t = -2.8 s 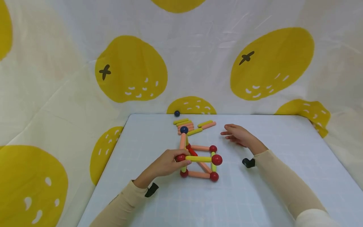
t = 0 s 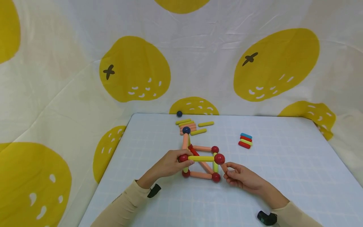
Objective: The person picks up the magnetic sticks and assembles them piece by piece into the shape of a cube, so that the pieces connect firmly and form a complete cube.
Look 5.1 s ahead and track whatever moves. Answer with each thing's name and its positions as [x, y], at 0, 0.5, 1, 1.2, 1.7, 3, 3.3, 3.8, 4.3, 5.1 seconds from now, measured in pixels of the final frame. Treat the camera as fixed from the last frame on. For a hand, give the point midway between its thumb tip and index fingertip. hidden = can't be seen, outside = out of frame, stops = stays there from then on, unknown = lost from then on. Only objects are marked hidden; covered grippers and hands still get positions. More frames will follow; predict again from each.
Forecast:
magnetic stick-and-ball cube frame: [200, 158] [201, 159] [201, 155] [201, 150] [201, 146] stops
long pink magnetic stick: [225, 169] [218, 171] [218, 166] [218, 161] [217, 155] stops
short red magnetic stick: [244, 145] [244, 145] [244, 145] [244, 145] hidden [241, 147] [234, 154] [219, 164] [197, 154] [197, 152]
left hand: [193, 163] [195, 164] [196, 160] [197, 154] [197, 149] [195, 148] stops
right hand: [225, 172] [217, 178] [216, 178] [217, 171] [231, 152] [245, 148] [238, 155] [222, 164] [198, 154] [210, 170]

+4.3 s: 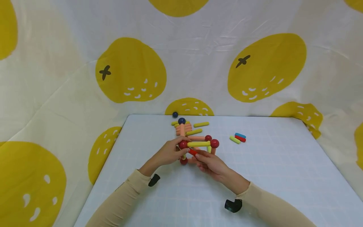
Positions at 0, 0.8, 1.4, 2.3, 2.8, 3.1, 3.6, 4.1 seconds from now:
long yellow magnetic stick: [201, 124] [201, 124] [201, 124] [201, 124] [210, 124] [226, 142] [214, 166] [205, 160]
right hand: [194, 154] [206, 169] [224, 128] [206, 122] [215, 124] [233, 143] [221, 167] [212, 162]

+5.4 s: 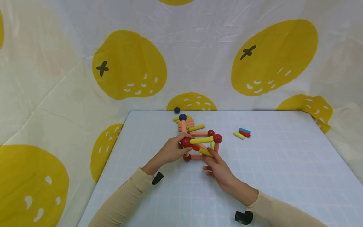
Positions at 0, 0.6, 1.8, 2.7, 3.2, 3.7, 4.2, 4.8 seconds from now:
long pink magnetic stick: [217, 148] [217, 148] [182, 162] stops
long yellow magnetic stick: [206, 153] [206, 152] [178, 154] hidden hidden hidden hidden hidden
long yellow magnetic stick: [196, 128] [196, 128] [196, 128] [196, 128] [196, 128] [196, 129] [212, 121] [218, 140]
left hand: [192, 146] [184, 149] [176, 140] [188, 155] [183, 152] [184, 152] [185, 151] [186, 147]
right hand: [206, 153] [220, 157] [181, 175] [229, 130] [214, 126] [202, 126] [219, 120] [227, 139]

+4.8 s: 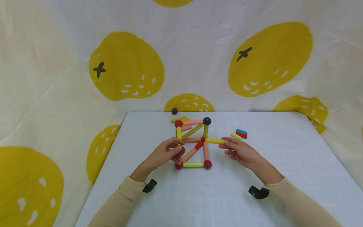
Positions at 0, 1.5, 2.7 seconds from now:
long yellow magnetic stick: [215, 141] [191, 151] [191, 150]
right hand: [223, 140] [201, 151] [206, 106]

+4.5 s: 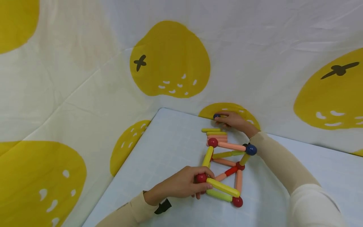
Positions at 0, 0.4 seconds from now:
dark blue magnetic ball: [217, 117] [240, 113]
right hand: [215, 119] [238, 112]

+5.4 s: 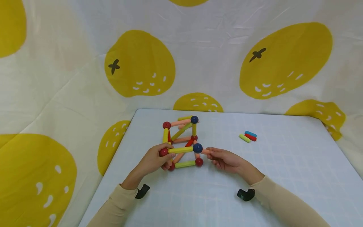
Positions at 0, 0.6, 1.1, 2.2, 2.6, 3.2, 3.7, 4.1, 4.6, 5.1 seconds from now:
magnetic stick-and-ball cube frame: [181, 144] [182, 144] [183, 143] [188, 137] stops
long yellow magnetic stick: [181, 150] [181, 150] [182, 150] [189, 142] stops
dark blue magnetic ball: [197, 148] [198, 148] [199, 148] [205, 139] stops
long pink magnetic stick: [205, 151] [203, 156] [199, 157] [204, 148] stops
short lime green magnetic stick: [244, 138] [244, 138] [244, 138] [244, 138] [232, 147] [194, 158] [183, 149] stops
left hand: [174, 155] [174, 155] [176, 154] [180, 141] [177, 145] [177, 146] [178, 146] stops
right hand: [208, 152] [201, 158] [198, 161] [246, 140] [234, 148] [195, 160] [184, 151] [185, 149] [199, 161] [224, 122]

